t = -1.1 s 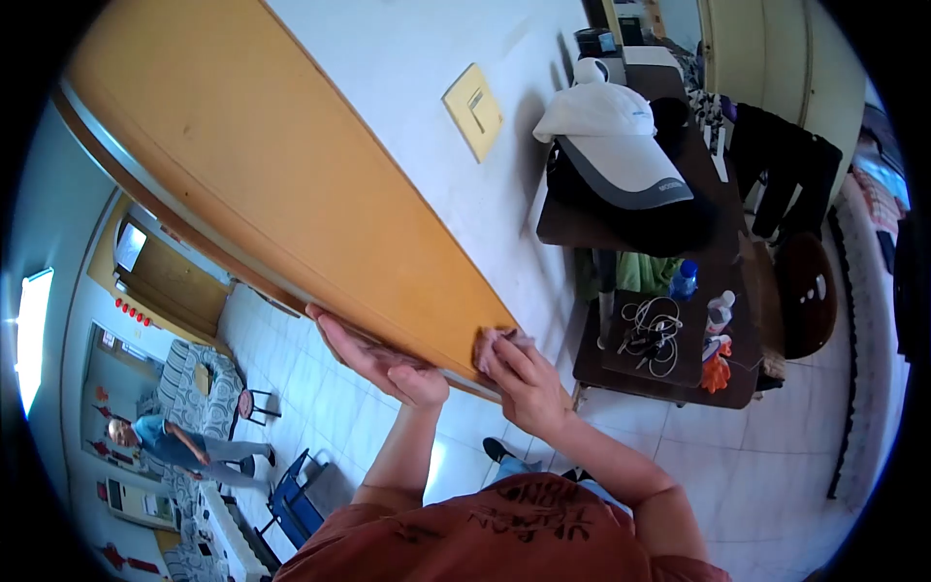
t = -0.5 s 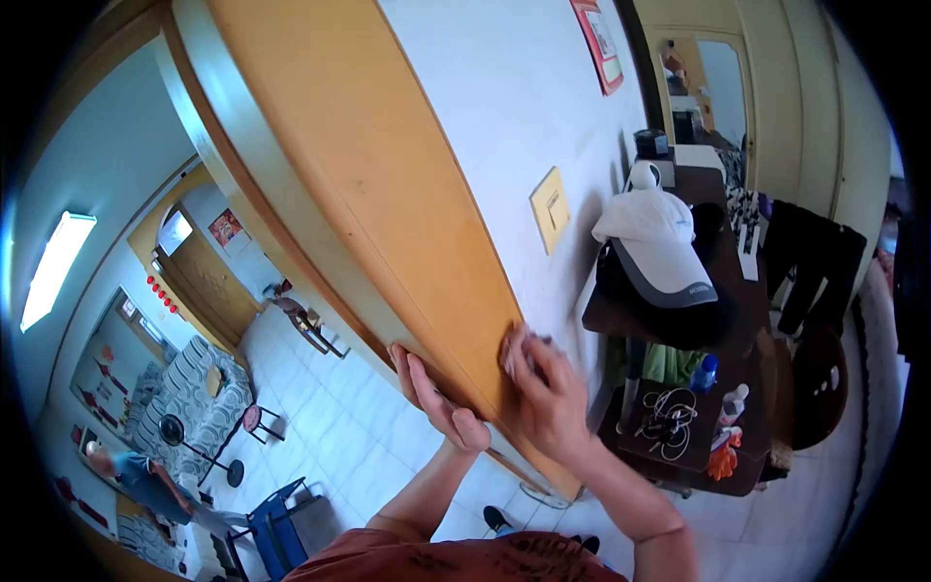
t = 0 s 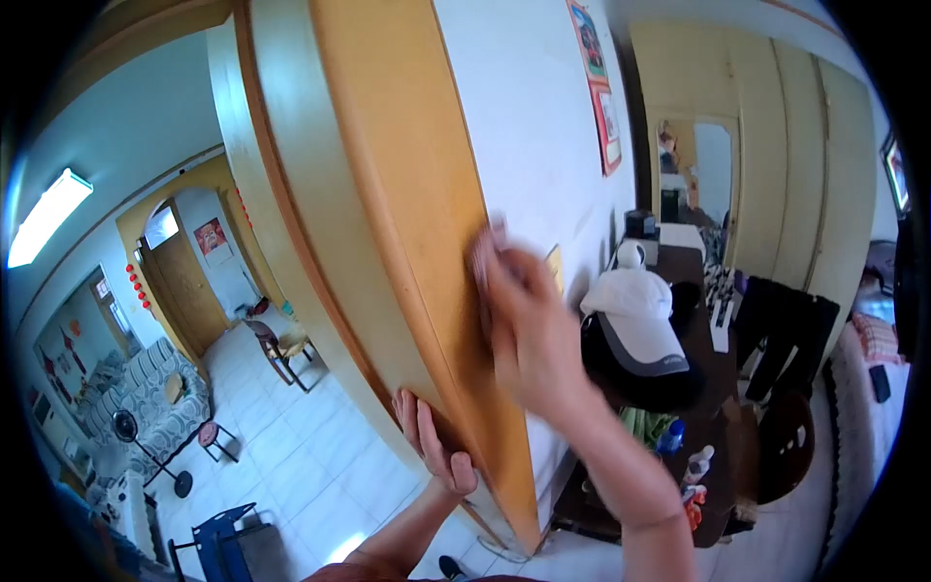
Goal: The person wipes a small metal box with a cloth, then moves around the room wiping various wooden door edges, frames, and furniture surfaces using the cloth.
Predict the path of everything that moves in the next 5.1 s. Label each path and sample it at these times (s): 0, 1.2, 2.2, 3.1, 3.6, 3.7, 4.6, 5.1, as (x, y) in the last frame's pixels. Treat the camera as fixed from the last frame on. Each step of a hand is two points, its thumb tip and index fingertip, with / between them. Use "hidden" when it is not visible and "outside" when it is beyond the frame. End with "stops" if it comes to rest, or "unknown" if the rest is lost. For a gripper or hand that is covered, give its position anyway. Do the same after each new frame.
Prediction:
small pink cloth: (484, 255) (445, 211) outside outside (435, 258) (484, 378) (535, 496) (537, 504)
left hand: (459, 453)/(415, 399) (464, 454)/(420, 398) (458, 454)/(422, 399) (458, 457)/(423, 401) (456, 456)/(423, 399) (455, 459)/(423, 399) (484, 441)/(434, 393) (469, 540)/(478, 512)
right hand: (507, 311)/(482, 243) (491, 267)/(446, 211) outside outside (449, 300)/(439, 261) (477, 410)/(477, 386) (525, 504)/(535, 491) (523, 514)/(541, 499)

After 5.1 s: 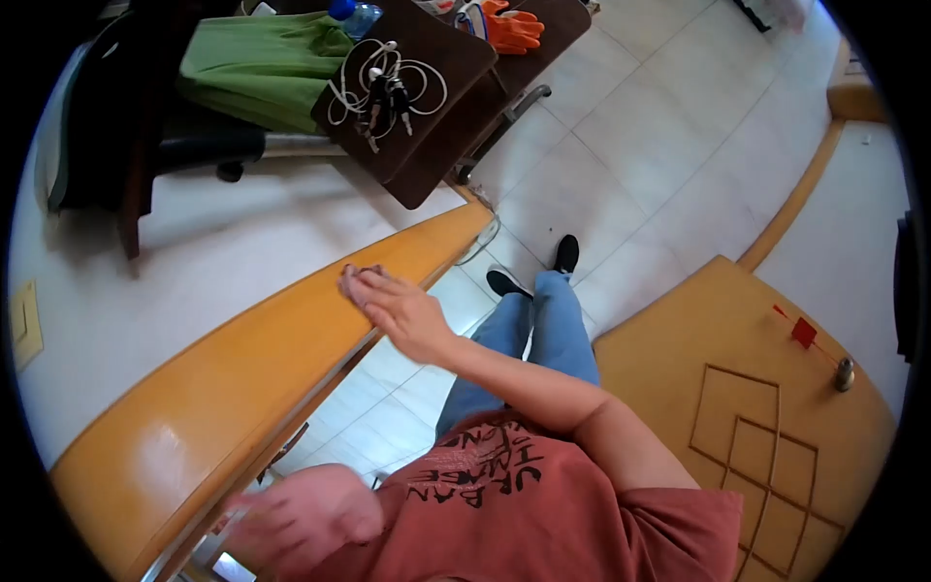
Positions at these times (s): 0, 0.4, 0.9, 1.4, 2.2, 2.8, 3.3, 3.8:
small pink cloth: (356, 282) (401, 267) (445, 240) (466, 226) (450, 223) (448, 216) (450, 218) (461, 228)
left hand: (342, 527)/(271, 551) (477, 347)/(469, 323) (493, 326)/(486, 296) (494, 328)/(482, 309) (493, 329)/(487, 299) (497, 325)/(488, 307) (495, 325)/(487, 302) (495, 320)/(485, 298)
right hand: (370, 308)/(349, 275) (412, 287)/(395, 257) (450, 252)/(441, 237) (467, 232)/(461, 223) (456, 229)/(450, 220) (451, 221)/(443, 214) (453, 224)/(446, 216) (460, 236)/(454, 222)

